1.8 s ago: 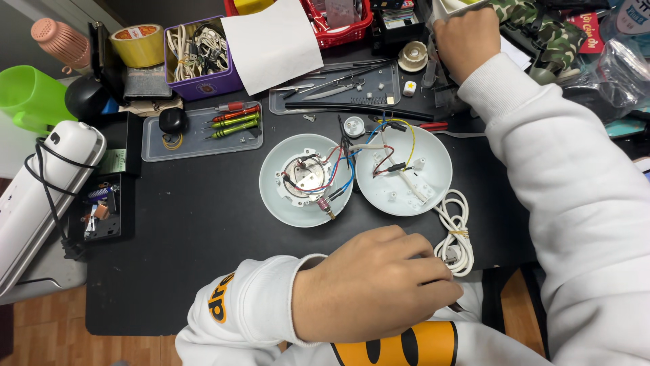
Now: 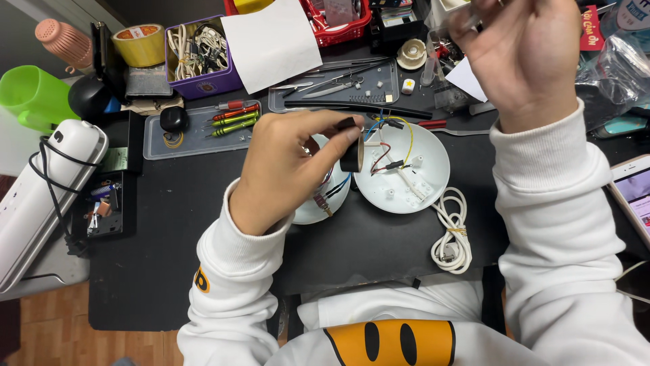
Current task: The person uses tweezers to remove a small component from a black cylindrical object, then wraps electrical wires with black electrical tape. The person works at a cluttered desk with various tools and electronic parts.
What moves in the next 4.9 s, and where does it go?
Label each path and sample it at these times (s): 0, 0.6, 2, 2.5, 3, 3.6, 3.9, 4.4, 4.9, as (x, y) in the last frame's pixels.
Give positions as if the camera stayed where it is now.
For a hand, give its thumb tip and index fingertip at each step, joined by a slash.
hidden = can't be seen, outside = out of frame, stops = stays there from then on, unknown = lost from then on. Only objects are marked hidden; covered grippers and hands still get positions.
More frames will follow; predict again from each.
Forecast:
black electrical tape roll: (352, 155) (340, 148) (352, 159) (342, 176) (337, 174) (333, 172) (331, 171) (329, 168) (322, 165)
small steel nippers: (459, 20) (436, 77) (401, 124) (423, 153) (439, 146) (408, 134) (400, 132) (377, 138) (370, 135)
left hand: (355, 131)/(362, 121) (341, 122)/(348, 124) (339, 116)/(355, 133) (337, 115)/(353, 125) (341, 119)/(351, 128) (329, 110)/(339, 127) (327, 107)/(336, 128) (320, 107)/(332, 126) (309, 103)/(321, 121)
right hand: outside (418, 94)/(387, 89) (417, 147)/(392, 135) (436, 152)/(433, 146) (428, 148)/(446, 141) (445, 133)/(402, 137) (436, 139)/(397, 135) (417, 136)/(391, 159) (404, 144)/(406, 151)

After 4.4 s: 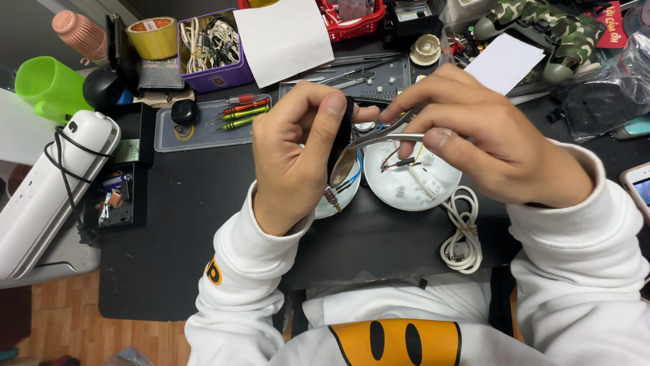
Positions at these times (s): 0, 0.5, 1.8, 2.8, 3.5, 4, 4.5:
small steel nippers: (391, 133) (383, 130) (392, 126) (391, 128) (389, 128) (403, 93) (386, 101)
left hand: (335, 100)/(346, 120) (323, 96)/(334, 115) (327, 100)/(337, 120) (344, 107)/(351, 125) (344, 107)/(352, 124) (330, 101)/(339, 119) (324, 99)/(333, 115)
right hand: (433, 132)/(404, 156) (419, 140)/(420, 148) (420, 134)/(425, 145) (421, 133)/(428, 140) (418, 136)/(427, 138) (435, 98)/(428, 121) (409, 110)/(418, 127)

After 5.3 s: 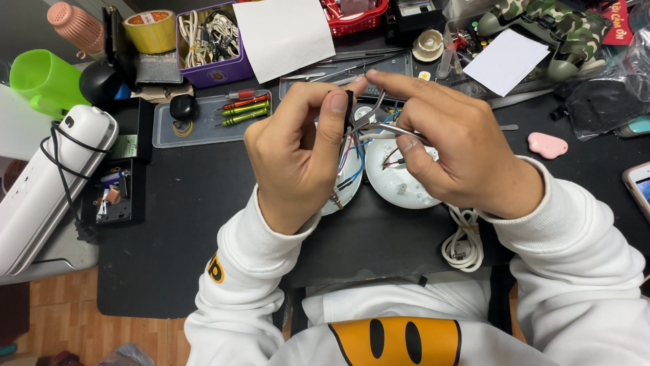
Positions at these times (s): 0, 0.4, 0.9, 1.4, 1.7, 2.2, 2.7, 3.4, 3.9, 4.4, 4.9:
black electrical tape roll: (342, 150) (340, 148) (351, 138) (355, 132) (344, 132) hidden hidden hidden hidden hidden (365, 162)
small steel nippers: (376, 121) (382, 124) (387, 132) (395, 130) (416, 116) (465, 105) (440, 117) (444, 120) hidden hidden hidden
left hand: (335, 97)/(344, 103) (333, 95)/(349, 96) (346, 99)/(357, 106) (347, 102)/(357, 106) (337, 98)/(346, 105) (348, 106)/(355, 118) (351, 114)/(359, 122) (353, 119)/(361, 126) (373, 123)/(379, 123) (392, 135)/(402, 129) (403, 142)/(403, 130)
right hand: (400, 135)/(406, 136) (397, 137)/(404, 134) (390, 140)/(409, 143) (399, 136)/(424, 143) (424, 126)/(444, 128) (474, 115)/(492, 121) (444, 108)/(467, 106) (448, 117)/(469, 104) (439, 97)/(443, 82) (392, 169)/(395, 146) (393, 156)/(404, 150)

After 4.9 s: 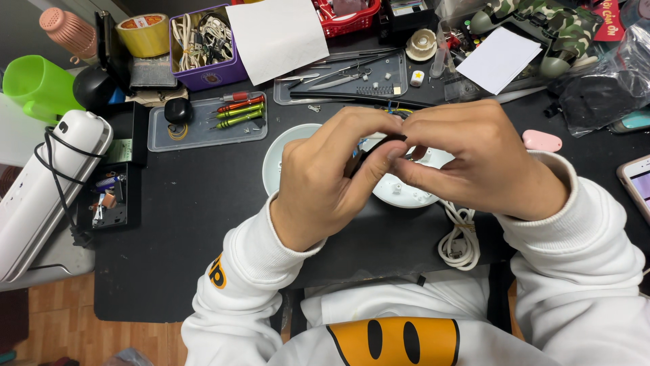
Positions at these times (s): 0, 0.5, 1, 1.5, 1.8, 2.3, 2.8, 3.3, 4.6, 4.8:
black electrical tape roll: (357, 163) (376, 141) (376, 154) (379, 165) (384, 176) (380, 174) (264, 121) (216, 101) (254, 157) (257, 161)
strip of black tape: hidden (430, 113) (444, 130) (449, 138) (450, 145) (458, 151) (567, 32) (551, 39) (445, 108) (431, 119)
left hand: (395, 142)/(395, 130) (407, 151)/(379, 112) (399, 168)/(383, 128) (396, 171)/(393, 133) (392, 169)/(407, 143) (382, 158)/(404, 146) (223, 111)/(256, 89) (239, 100)/(243, 111) (257, 159)/(256, 145) (273, 136)/(254, 123)
right hand: (386, 156)/(397, 150) (409, 132)/(417, 126) (420, 153)/(424, 143) (425, 160)/(431, 154) (433, 174)/(439, 166) (445, 169)/(443, 161) (535, 67)/(542, 67) (524, 75)/(530, 58) (440, 129)/(459, 130) (430, 143)/(453, 142)

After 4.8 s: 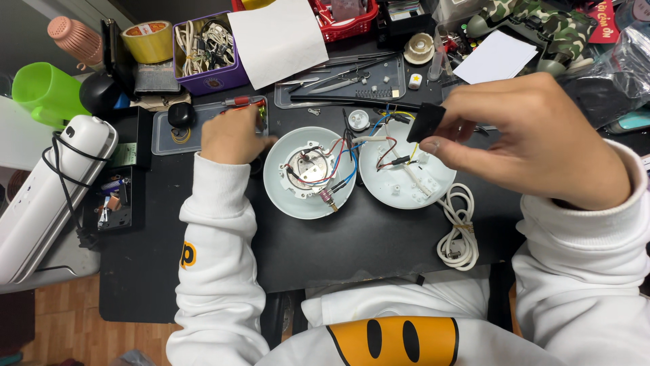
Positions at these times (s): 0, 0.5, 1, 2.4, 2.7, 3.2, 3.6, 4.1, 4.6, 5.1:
small steel nippers: hidden hidden hidden (455, 119) (480, 113) (382, 91) (341, 136) (340, 137) (339, 135) (341, 131)
strip of black tape: (426, 123) (391, 147) (381, 154) (349, 147) (343, 134) (306, 108) (289, 99) (296, 104) (298, 108) (303, 111)
left hand: (273, 140)/(254, 127) (374, 174)/(368, 158) (367, 171)/(364, 174) (345, 166)/(339, 173) (340, 150)/(335, 158) (308, 123)/(303, 133) (297, 117)/(293, 127) (308, 122)/(303, 132) (311, 124)/(306, 134) (316, 128)/(310, 135)
right hand: (425, 147)/(447, 145) (395, 171)/(401, 164) (394, 171)/(397, 166) (462, 130)/(471, 127) (481, 116)/(478, 120) (409, 101)/(391, 110) (356, 143)/(343, 147) (357, 153)/(339, 148) (344, 154)/(345, 160) (351, 138)/(365, 158)

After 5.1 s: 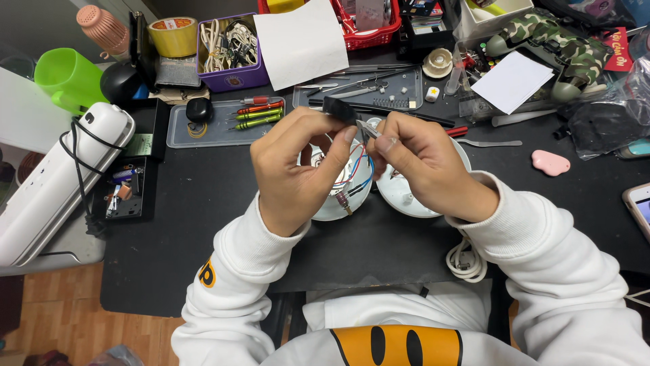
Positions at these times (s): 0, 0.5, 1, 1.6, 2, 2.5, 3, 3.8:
small steel nippers: (370, 132) (371, 134) (408, 141) (463, 112) (474, 144) (489, 157) hidden hidden
strip of black tape: (339, 109) (345, 110) (354, 117) (349, 120) (351, 124) (361, 130) (376, 147) (386, 161)
left hand: (350, 126)/(344, 133) (351, 128)/(343, 138) (352, 136)/(344, 145) (352, 139)/(342, 147) (353, 144)/(342, 151) (361, 146)/(352, 155) (373, 156)/(364, 163) (383, 175)/(376, 179)
right hand: (380, 139)/(390, 161) (387, 138)/(399, 158) (416, 145)/(422, 161) (478, 112)/(496, 130) (484, 143)/(495, 147) (482, 151)/(512, 138) (384, 155)/(397, 137) (404, 152)/(413, 159)

